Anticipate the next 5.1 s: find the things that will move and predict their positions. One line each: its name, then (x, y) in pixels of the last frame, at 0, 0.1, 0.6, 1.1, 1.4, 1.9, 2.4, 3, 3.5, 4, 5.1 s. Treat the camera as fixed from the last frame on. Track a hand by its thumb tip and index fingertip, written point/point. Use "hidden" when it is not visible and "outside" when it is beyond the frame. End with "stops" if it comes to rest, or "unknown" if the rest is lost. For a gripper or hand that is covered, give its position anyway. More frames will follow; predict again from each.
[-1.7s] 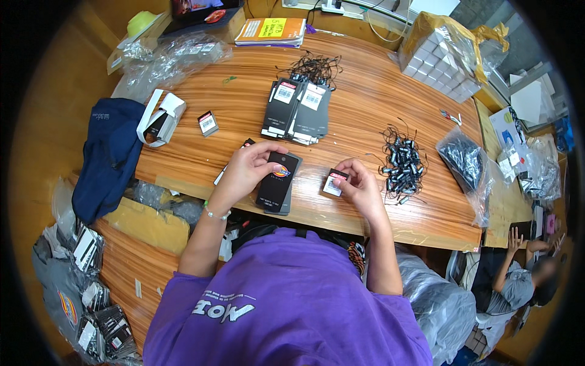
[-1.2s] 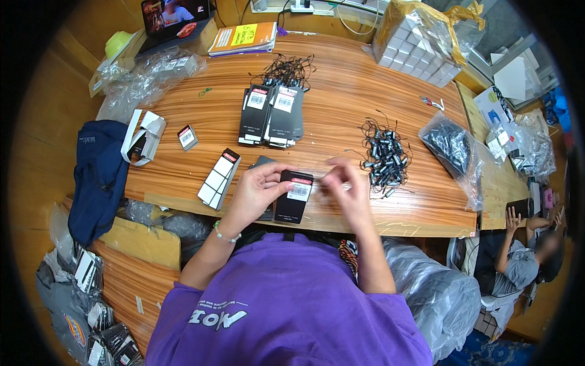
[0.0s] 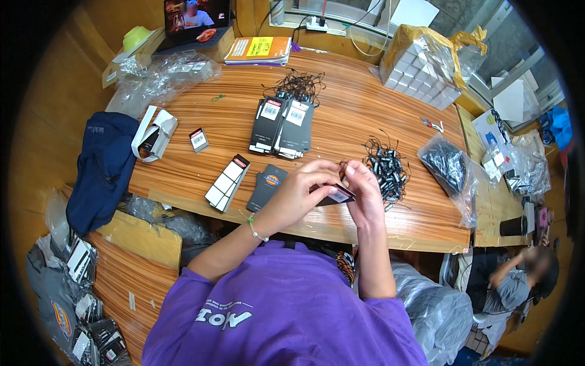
black logo hang tag: (333, 197) (332, 198) (326, 205) (318, 167) (319, 165) (321, 165) (326, 161) (324, 162) hidden hidden hidden
small barcode tag with red stripe: (340, 194) (340, 195) (331, 203) (319, 162) (320, 161) (322, 162) hidden hidden hidden hidden hidden
black string with plastic seal: (344, 170) (335, 165) (347, 175) (335, 181) (328, 184) (314, 191) (321, 195) (308, 195) (326, 170) (329, 179) (306, 173)
long white label tag: (227, 182) (227, 182) (227, 182) (227, 182) (227, 182) (227, 182) (227, 182) (227, 182) (227, 182) (227, 182) (267, 179)
left hand: (334, 191)/(339, 184) (334, 191)/(338, 184) (327, 198)/(329, 193) (310, 163)/(314, 148) (311, 164)/(315, 149) (314, 167)/(319, 155) (314, 171)/(321, 159) (313, 173)/(320, 161) (314, 178)/(324, 174) (307, 190)/(313, 170) (276, 167)/(270, 154)
right hand: (348, 168)/(348, 165) (341, 168)/(342, 164) (386, 146)/(383, 146) (331, 171)/(333, 170) (329, 171)/(331, 171) (329, 166)/(329, 169) (329, 166)/(325, 171) (324, 165)/(322, 168) (333, 171)/(330, 171) (381, 153)/(376, 152) (306, 177)/(315, 165)

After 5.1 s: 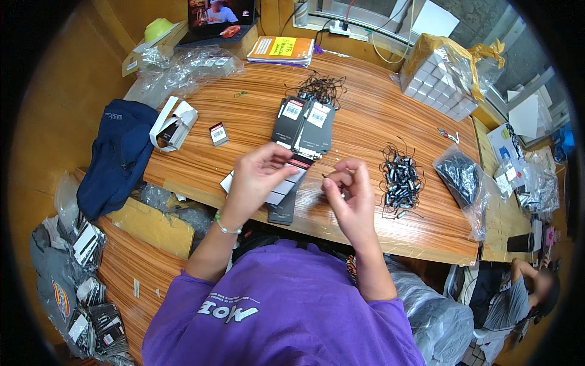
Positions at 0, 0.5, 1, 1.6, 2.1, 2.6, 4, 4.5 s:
black logo hang tag: hidden (330, 195) (332, 195) (329, 201) (336, 202) (331, 200) (328, 208) (327, 210)
black string with plastic seal: (325, 178) (335, 171) hidden hidden (355, 172) (353, 167) (332, 177) (332, 181)
long white label tag: (287, 180) (314, 180) (319, 190) (321, 166) (333, 177) hidden (335, 210) (337, 213)
left hand: (296, 169)/(292, 156) (323, 183)/(325, 171) (325, 185)/(329, 175) (320, 189)/(331, 182) (322, 185)/(326, 178) (343, 199)/(337, 169) (329, 183)/(328, 170) (331, 187)/(331, 176)
right hand: (325, 181)/(335, 170) (335, 178)/(350, 162) (338, 177)/(352, 162) (341, 178)/(337, 168) (401, 158)/(398, 157) (386, 160)/(380, 156) (347, 182)/(353, 168) (342, 187)/(349, 172)

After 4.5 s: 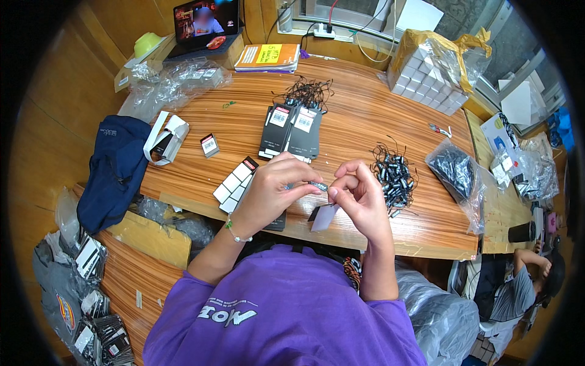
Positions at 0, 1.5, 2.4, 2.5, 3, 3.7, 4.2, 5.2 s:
black logo hang tag: (315, 214) (329, 217) (306, 219) (305, 213) (277, 131) (278, 135) (280, 133) (284, 130)
small barcode tag with red stripe: hidden hidden (306, 207) (307, 203) (278, 115) (279, 123) (283, 118) (285, 115)
black string with plastic seal: (319, 186) (351, 168) (346, 178) (348, 171) (309, 64) hidden hidden hidden
left hand: (318, 191)/(317, 180) (326, 199)/(327, 187) (313, 208)/(314, 196) (309, 201)/(315, 183) (280, 117)/(281, 103) (275, 127)/(262, 112) (288, 124)/(290, 125) (292, 120)/(294, 120)
right hand: (330, 190)/(336, 175) (351, 167)/(338, 173) (363, 164)/(348, 171) (375, 149)/(357, 150) (326, 34)/(318, 42) (316, 91)/(328, 94) (305, 124)/(312, 123) (305, 116)/(311, 110)

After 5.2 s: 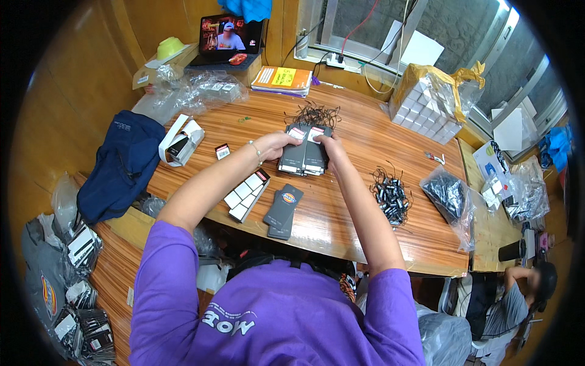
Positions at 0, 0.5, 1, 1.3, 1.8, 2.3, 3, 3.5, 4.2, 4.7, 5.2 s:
black logo hang tag: (293, 149) (294, 147) (298, 144) (301, 142) (307, 144) hidden hidden hidden hidden hidden hidden
stack of strung black tags: (292, 153) (294, 150) (299, 148) (300, 146) (307, 148) (326, 154) (327, 149) (333, 149) (341, 132) (347, 125) (322, 134)
stack of strung black tags: (316, 152) (320, 152) (327, 151) (332, 147) (352, 130) (343, 132) (333, 137) (339, 137) (347, 126) (351, 145) (326, 147)
left hand: (302, 141)/(304, 141) (302, 138)/(306, 137) (303, 136)/(310, 138) (303, 131)/(310, 134) (311, 134)/(316, 136) (329, 136)/(333, 132) (318, 121)/(340, 122) (332, 110)/(344, 123) (332, 100)/(353, 108) (330, 105)/(353, 118) (285, 104)/(288, 107)
right hand: (314, 138)/(319, 133) (323, 141)/(321, 136) (329, 140)/(329, 134) (337, 136)/(341, 130) (355, 117)/(348, 119) (343, 119)/(340, 122) (335, 123)/(332, 124) (342, 123)/(336, 129) (349, 119)/(350, 109) (350, 149)/(364, 110) (332, 164)/(327, 117)

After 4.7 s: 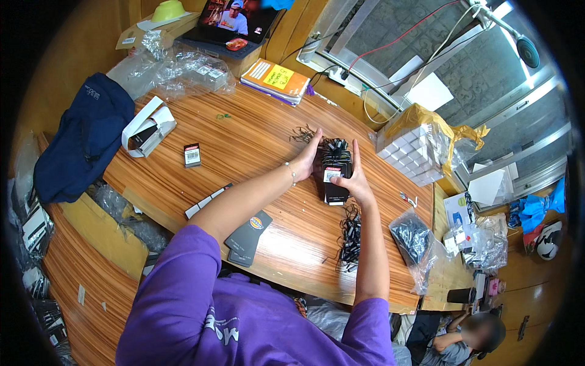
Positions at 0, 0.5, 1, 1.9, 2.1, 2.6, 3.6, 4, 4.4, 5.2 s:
stack of strung black tags: (335, 156) (307, 157) (313, 161) (315, 175) (313, 179) (307, 162) (310, 161) (310, 161) (308, 162) (313, 165)
stack of strung black tags: (335, 179) (307, 173) (313, 174) (316, 192) (314, 192) (305, 177) (307, 177) (305, 177) (303, 177) (309, 178)
left hand: (321, 126)/(341, 145) (273, 111)/(275, 113) (318, 156)/(316, 136) (315, 173)/(318, 150) (315, 170)/(318, 147) (291, 195)/(313, 144) (305, 188)/(304, 138) unknown
right hand: (331, 180)/(355, 140) (307, 189)/(315, 138) (304, 190)/(322, 144) (303, 192)/(320, 149) (301, 194)/(319, 152) (302, 189)/(318, 145) (308, 195)/(322, 152) (305, 194)/(320, 151) stops

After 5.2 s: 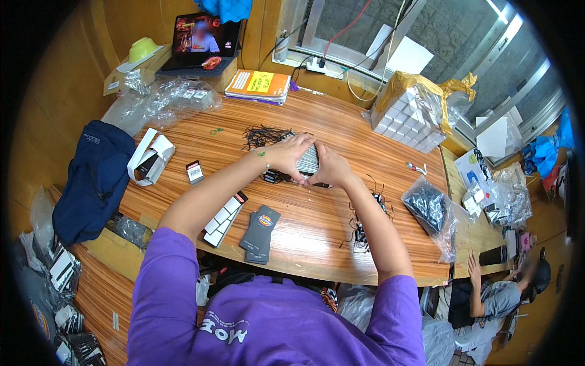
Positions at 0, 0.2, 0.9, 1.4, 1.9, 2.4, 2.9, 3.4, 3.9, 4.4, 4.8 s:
stack of strung black tags: (310, 155) (317, 157) (316, 160) (311, 158) (300, 154) (297, 154) (302, 152) (321, 140) (356, 101) (367, 107) (340, 160)
stack of strung black tags: (309, 168) (316, 171) (314, 172) (308, 170) (299, 167) (297, 167) (304, 164) (325, 155) (367, 126) (377, 133) (340, 179)
left hand: (300, 185)/(311, 139) (302, 184)/(311, 143) (291, 186)/(315, 143) (293, 183)/(312, 142) (291, 185)/(303, 132) (294, 183)/(296, 138) (284, 152)/(277, 114) (290, 136)/(288, 120) (336, 139)/(331, 129) (350, 126)/(342, 116) (336, 152)/(332, 147)
right hand: (307, 186)/(316, 143) (319, 177)/(336, 145) (317, 185)/(333, 156) (312, 184)/(328, 140) (299, 183)/(310, 134) (298, 180)/(301, 136) (303, 176)/(304, 134) (334, 162)/(306, 122) (385, 113)/(322, 92) (407, 122)/(338, 89) (347, 183)/(344, 145)

